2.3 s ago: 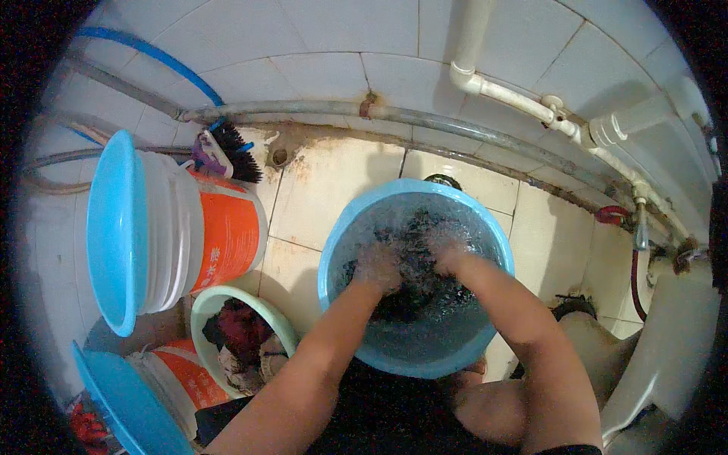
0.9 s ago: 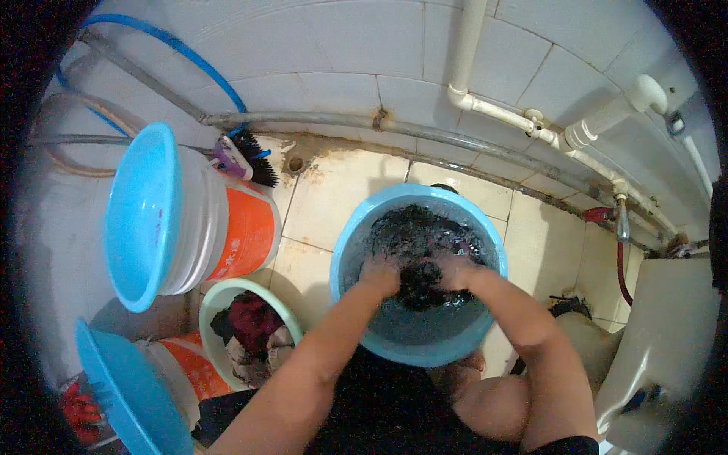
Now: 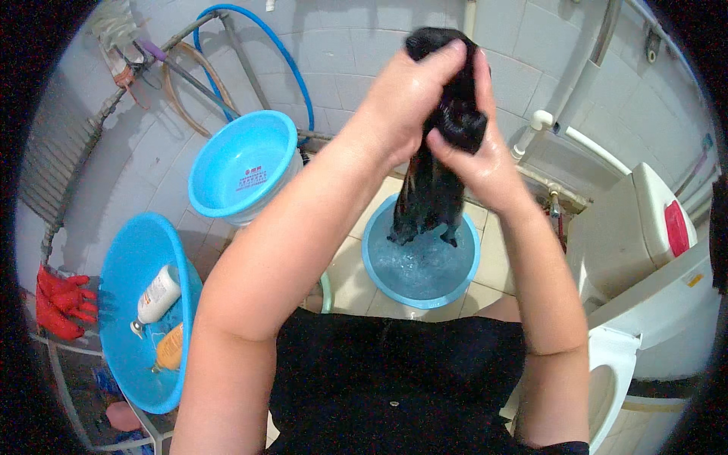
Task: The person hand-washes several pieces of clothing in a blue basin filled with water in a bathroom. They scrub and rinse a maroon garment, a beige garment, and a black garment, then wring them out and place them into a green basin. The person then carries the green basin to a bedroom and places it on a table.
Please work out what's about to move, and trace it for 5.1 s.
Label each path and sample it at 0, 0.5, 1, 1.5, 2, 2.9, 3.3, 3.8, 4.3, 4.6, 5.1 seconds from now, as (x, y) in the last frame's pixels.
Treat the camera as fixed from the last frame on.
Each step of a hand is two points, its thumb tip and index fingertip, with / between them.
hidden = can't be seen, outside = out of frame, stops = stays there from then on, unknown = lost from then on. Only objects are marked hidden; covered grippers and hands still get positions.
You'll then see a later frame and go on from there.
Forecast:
black garment: (441, 142) (428, 179) (457, 156) (428, 183) (437, 181) (434, 208) (441, 225) (436, 224) (436, 212) (443, 206) (440, 212)
left hand: (461, 49)/(474, 61) (424, 252)/(412, 186) (442, 221)/(425, 190) (417, 174)/(406, 138) (419, 180)/(413, 142) (376, 201)/(385, 208) (406, 249)/(418, 230) (408, 260)/(422, 258) (375, 212)/(392, 213) (401, 224)/(426, 236) (408, 203)/(401, 195)
right hand: (424, 142)/(476, 56) (423, 141)/(440, 111) (455, 120)/(476, 66) (484, 201)/(482, 207) (444, 220)/(415, 223) (487, 186)/(475, 179) (460, 202)/(450, 199) (449, 210)/(452, 197) (474, 185)/(489, 173) (471, 186)/(491, 167) (473, 194)/(462, 192)

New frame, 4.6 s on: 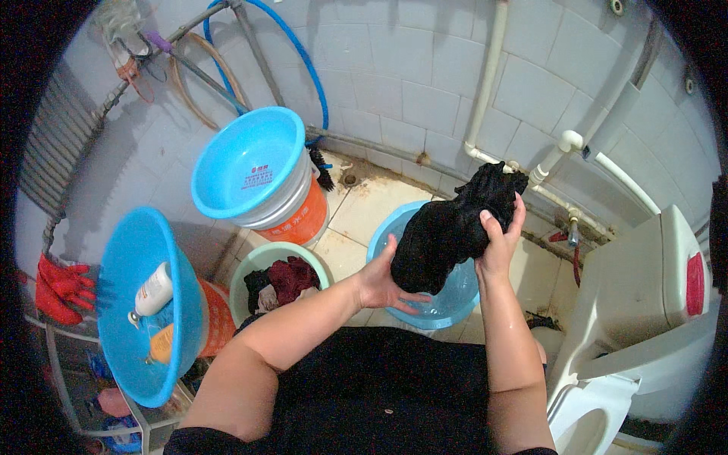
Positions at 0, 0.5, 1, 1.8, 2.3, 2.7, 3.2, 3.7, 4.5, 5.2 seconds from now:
black garment: (452, 230) (447, 236) (446, 258) (443, 235) (445, 254) (452, 250) (471, 201) (485, 217) (442, 235) (454, 283)
left hand: (404, 244)/(430, 258) (413, 224)/(406, 216) (428, 256)/(427, 250) (397, 223)/(401, 211) (417, 251)/(427, 230) (430, 261)/(440, 240) (439, 189)/(425, 152) (451, 231)/(496, 201) (418, 256)/(425, 212) (399, 263)/(411, 274)
right hand: (484, 212)/(508, 190) (486, 219)/(475, 213) (459, 236)/(452, 234) (484, 225)/(495, 202) (491, 228)/(445, 228) (477, 227)/(439, 215) (497, 199)/(460, 176) (516, 178)/(480, 173) (485, 198)/(468, 198) (493, 290)/(490, 286)

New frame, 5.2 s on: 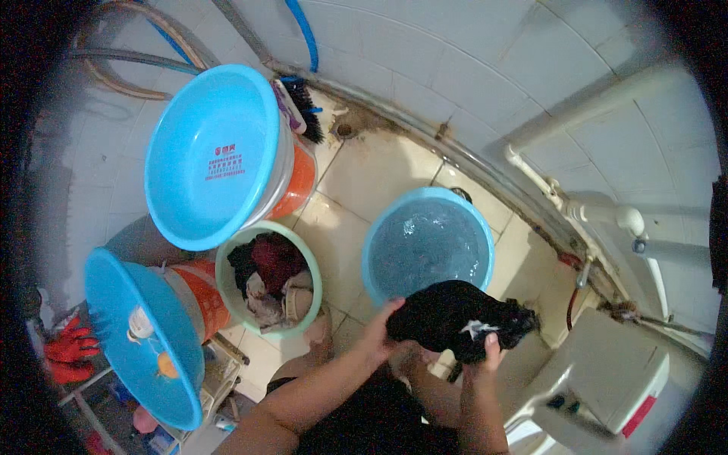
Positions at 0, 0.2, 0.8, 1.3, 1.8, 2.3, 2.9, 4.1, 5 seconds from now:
black garment: (455, 320) (436, 349) (533, 437) (556, 432) (535, 415) (466, 385) (300, 347) (275, 274) (275, 274)
light blue basin marked M: (429, 250) (429, 250) (429, 250) (429, 250) (429, 250) (429, 250) (429, 250) (429, 250) (423, 278)
left hand: (402, 296)/(413, 299) (385, 326)/(384, 322) unknown
right hand: (490, 335)/(489, 319) (486, 369)/(467, 353) outside unknown

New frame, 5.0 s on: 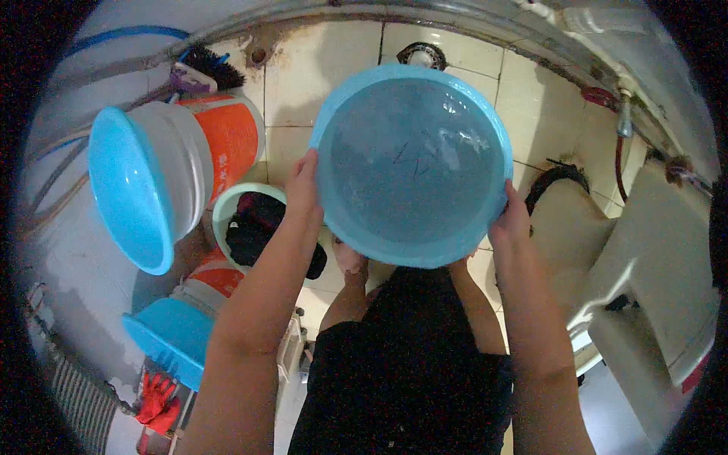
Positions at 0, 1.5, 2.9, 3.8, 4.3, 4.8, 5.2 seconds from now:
light blue basin marked M: (411, 166) (495, 446) (541, 436) outside outside (527, 417) (481, 402)
left hand: (311, 148)/(319, 151) (480, 418)/(481, 404) (511, 423)/(514, 403) (499, 438)/(493, 429) (505, 438)/(501, 425) (476, 454)/(472, 433) outside/(401, 439)
right hand: (507, 177)/(490, 173) (508, 447)/(499, 446) (563, 440)/(561, 437) (592, 450)/(594, 441) outside outside/(573, 453) outside/(566, 450)

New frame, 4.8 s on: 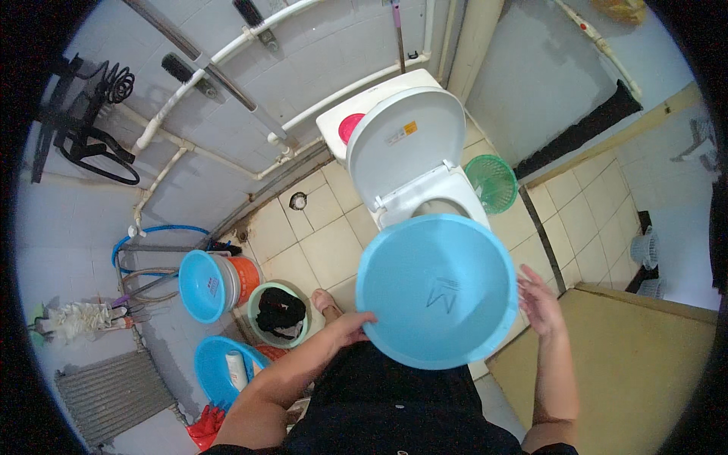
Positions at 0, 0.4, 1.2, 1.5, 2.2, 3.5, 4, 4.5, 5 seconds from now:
light blue basin marked M: (437, 291) (341, 279) (198, 324) (199, 342) (198, 286) stops
green basin of clothes: (279, 314) (279, 314) (279, 314) (279, 314) (279, 314) (279, 314) (264, 318) (254, 284) (179, 295)
left hand: (376, 318)/(378, 315) (318, 328)/(320, 324) (221, 361)/(230, 359) (223, 365)/(230, 366) (213, 298)/(222, 297) (335, 344)/(336, 344) (302, 351)/(306, 345) (281, 324)/(290, 321) (211, 326)/(216, 328)
right hand: (525, 285)/(520, 270) (440, 268)/(435, 259) (242, 290)/(242, 288) (222, 302)/(226, 301) (212, 249)/(218, 246) (271, 280)/(276, 271) (273, 278)/(280, 273) (268, 232)/(273, 226) (242, 225)/(246, 220)

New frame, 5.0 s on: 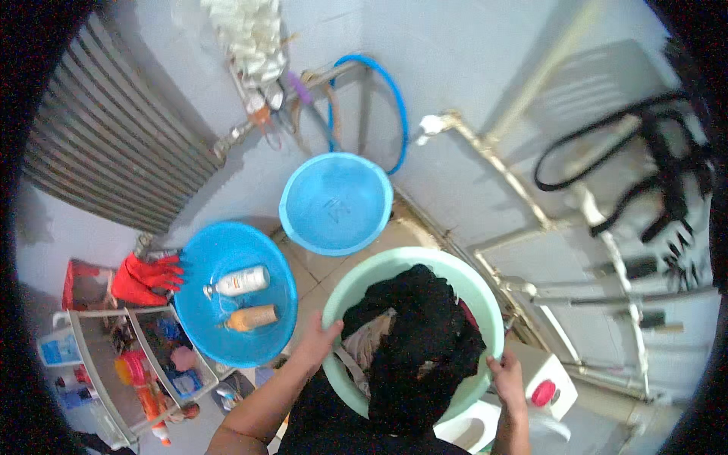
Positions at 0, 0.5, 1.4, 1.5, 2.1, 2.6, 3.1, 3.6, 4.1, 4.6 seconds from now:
left hand: (340, 322)/(332, 316) (357, 325)/(355, 302) (514, 441)/(516, 435) (520, 439)/(523, 433) outside outside outside outside outside unknown
right hand: (489, 359)/(491, 355) (508, 439)/(507, 430) outside outside outside outside outside outside outside unknown

